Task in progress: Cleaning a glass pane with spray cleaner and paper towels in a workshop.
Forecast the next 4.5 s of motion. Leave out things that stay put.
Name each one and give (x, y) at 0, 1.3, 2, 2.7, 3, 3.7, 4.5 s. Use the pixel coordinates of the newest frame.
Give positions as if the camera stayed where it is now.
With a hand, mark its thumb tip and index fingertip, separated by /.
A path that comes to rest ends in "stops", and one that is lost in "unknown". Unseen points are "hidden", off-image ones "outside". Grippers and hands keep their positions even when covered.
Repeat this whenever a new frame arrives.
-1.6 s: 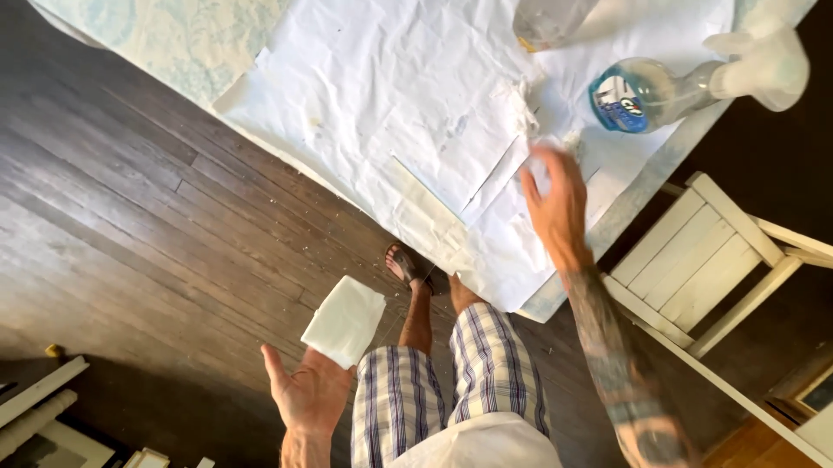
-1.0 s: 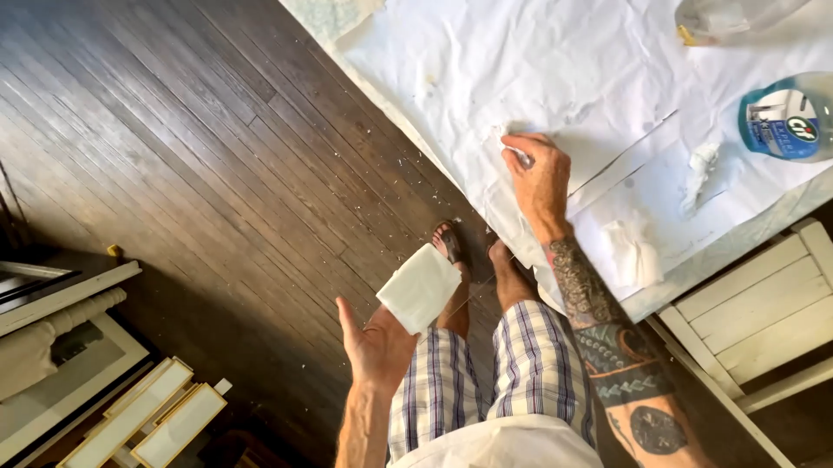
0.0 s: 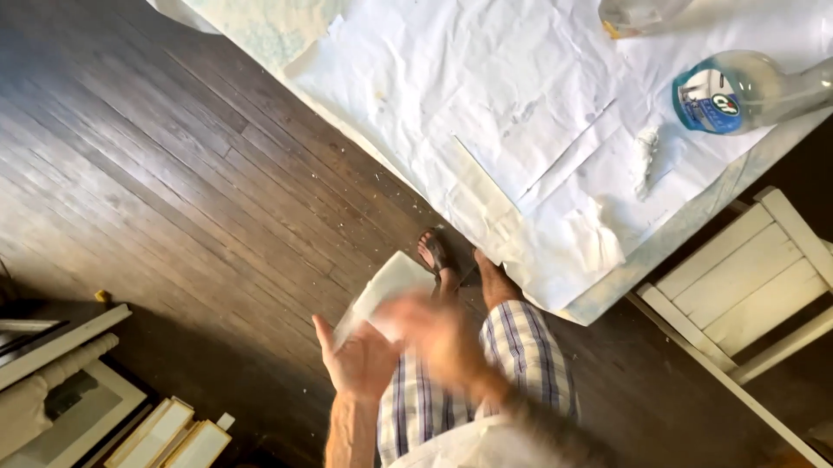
folded square paper towel: (388, 289) (399, 298) stops
twisted crumpled paper towel: (380, 321) (551, 241) (604, 132) stops
loosely wadded paper towel: (595, 239) (595, 239) (591, 239) (452, 261) (452, 270) (493, 211) (455, 222)
left hand: (315, 322)/(386, 291) (310, 315)/(389, 286) (313, 313)/(395, 283) (313, 314)/(393, 284) (308, 313)/(390, 284) (298, 317)/(390, 286) (307, 316)/(395, 284)
right hand: (392, 328)/(381, 322) (552, 235)/(546, 227) (594, 246)/(593, 235) (463, 274)/(450, 263) (500, 288)/(456, 288) (507, 218)/(498, 211) (468, 236)/(460, 224)

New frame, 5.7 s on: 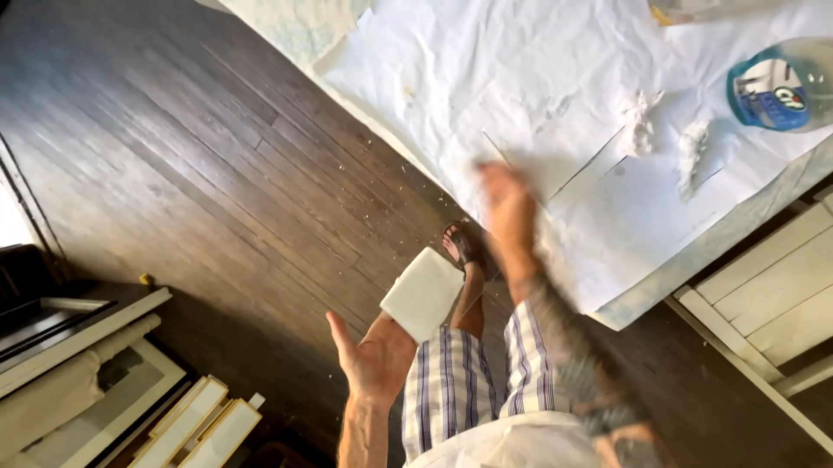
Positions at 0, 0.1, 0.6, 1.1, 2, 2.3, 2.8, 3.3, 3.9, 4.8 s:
folded square paper towel: (422, 294) (407, 303) (421, 289) (409, 301) (426, 292) (427, 288) (424, 291) (423, 286) (429, 287) (417, 285)
loosely wadded paper towel: (479, 172) (362, 247) (418, 184) (379, 219) (478, 142) (545, 233) (540, 197) (520, 190) (503, 156) (426, 299)
left hand: (323, 313)/(410, 280) (325, 312)/(410, 280) (327, 316)/(410, 280) (330, 316)/(413, 280) (334, 314)/(413, 277) (333, 317)/(416, 277) (334, 319)/(416, 279) (335, 315)/(414, 277) (340, 311)/(419, 276) (328, 311)/(412, 286)
right hand: (480, 189)/(463, 176) (406, 238)/(382, 233) (432, 214)/(404, 198) (416, 240)/(403, 212) (492, 155)/(479, 150) (552, 234)/(541, 223) (558, 189)/(542, 182) (529, 204)/(527, 192) (513, 177)/(507, 166) (458, 292)/(439, 276)

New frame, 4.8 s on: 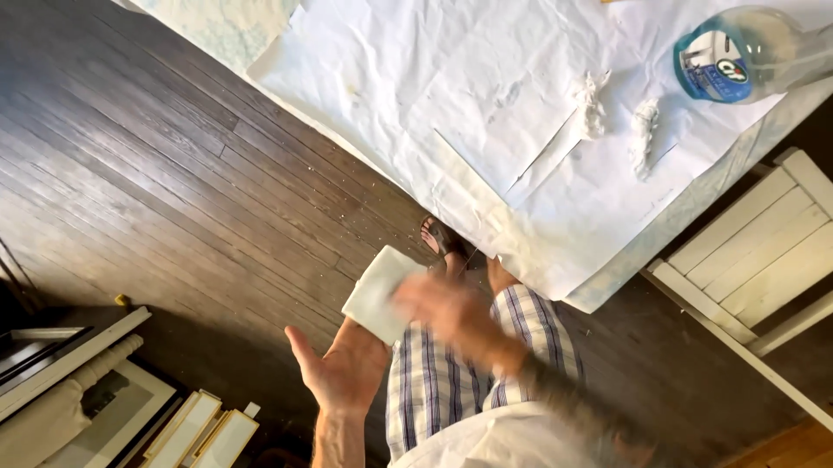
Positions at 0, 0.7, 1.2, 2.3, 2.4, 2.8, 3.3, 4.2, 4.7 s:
clear glass pane: (428, 234) (427, 237) (421, 246) (422, 248) (420, 245) (418, 248) (417, 242) (418, 235) (416, 243)
folded square paper towel: (380, 291) (379, 292) (372, 311) (378, 316) (366, 323) (371, 325) (370, 322) (366, 334) (368, 316)
loosely wadded paper towel: (391, 306) (367, 346) (447, 250) (424, 214) (338, 259) (436, 216) (321, 251) (296, 286) (456, 172)
left hand: (288, 328)/(375, 293) (280, 339)/(368, 300) (282, 341)/(364, 292) (318, 346)/(347, 296) (331, 348)/(352, 302) (350, 346)/(356, 315) (359, 338)/(360, 311) (357, 337)/(359, 316) (356, 339)/(358, 318)
right hand: (423, 295)/(401, 281) (394, 349)/(375, 337) (452, 258)/(438, 260) (442, 230)/(429, 215) (384, 268)/(369, 255) (448, 227)/(440, 211) (366, 266)/(350, 241) (362, 263)/(339, 244) (444, 219)/(431, 194)

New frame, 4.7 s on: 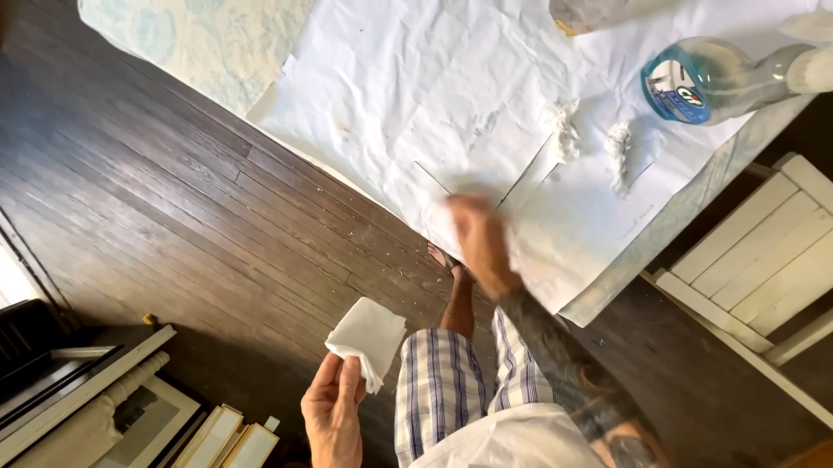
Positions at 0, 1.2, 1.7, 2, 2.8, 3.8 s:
clear glass pane: (410, 269) (413, 274) (413, 270) (415, 273) (415, 274) outside
folded square paper towel: (367, 339) (372, 341) (366, 332) (368, 337) (372, 338) outside
loosely wadded paper towel: (445, 202) (436, 318) (394, 367) (406, 337) (420, 262) hidden
left hand: (355, 362)/(358, 341) (359, 354)/(368, 335) (362, 360)/(365, 335) (359, 356)/(369, 340) (363, 348)/(375, 337) outside
right hand: (436, 245)/(422, 223) (441, 323)/(427, 331) (413, 350)/(401, 363) (422, 332)/(397, 360) (448, 275)/(434, 271) unknown

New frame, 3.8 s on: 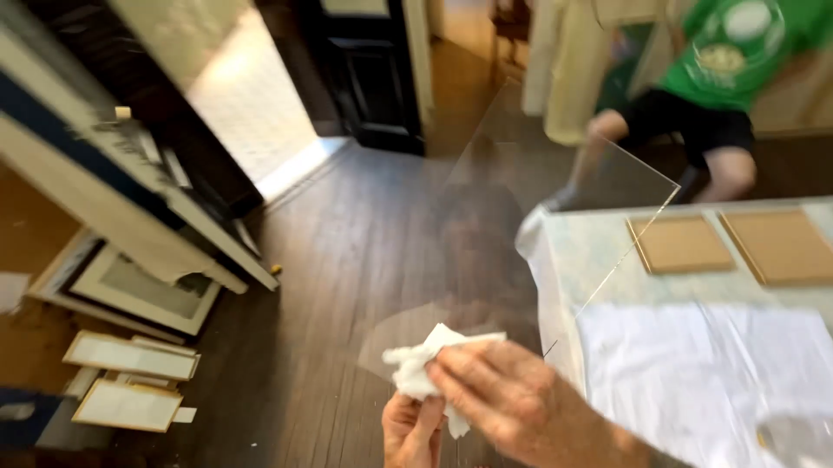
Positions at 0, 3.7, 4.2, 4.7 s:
clear glass pane: (514, 247) hidden hidden (213, 230)
folded square paper towel: (452, 413) hidden hidden (286, 381)
loosely wadded paper towel: (423, 363) (217, 139) (250, 215) (285, 298)
right hand: (451, 381)/(435, 365) (283, 175)/(234, 135) outside (368, 317)/(295, 289)

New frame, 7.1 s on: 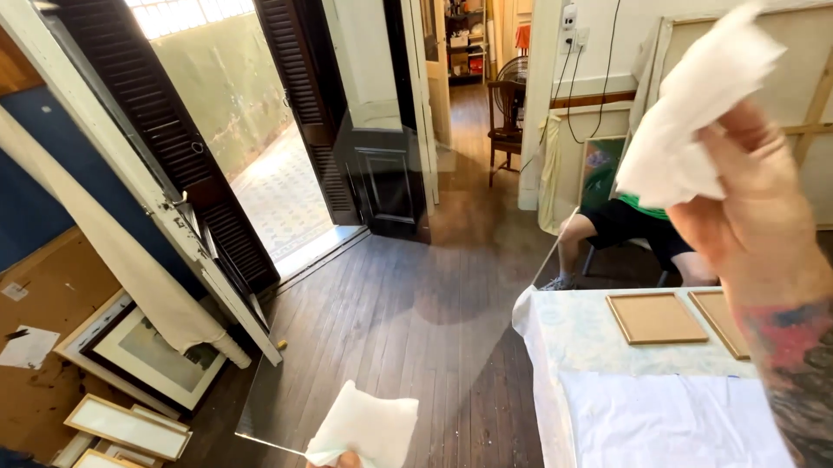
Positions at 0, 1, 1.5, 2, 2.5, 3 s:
clear glass pane: hidden hidden hidden (457, 309) (462, 332) (451, 407)
folded square paper towel: hidden hidden hidden (347, 377) (375, 363) (359, 440)
loosely wadded paper towel: (690, 114) (410, 271) (476, 171) (685, 275) (628, 321) (611, 392)
right hand: (689, 136)/(689, 92) (460, 276)/(440, 257) (542, 176)/(510, 172) (712, 276)/(699, 264) (632, 323)/(618, 298) (617, 392)/(609, 380)

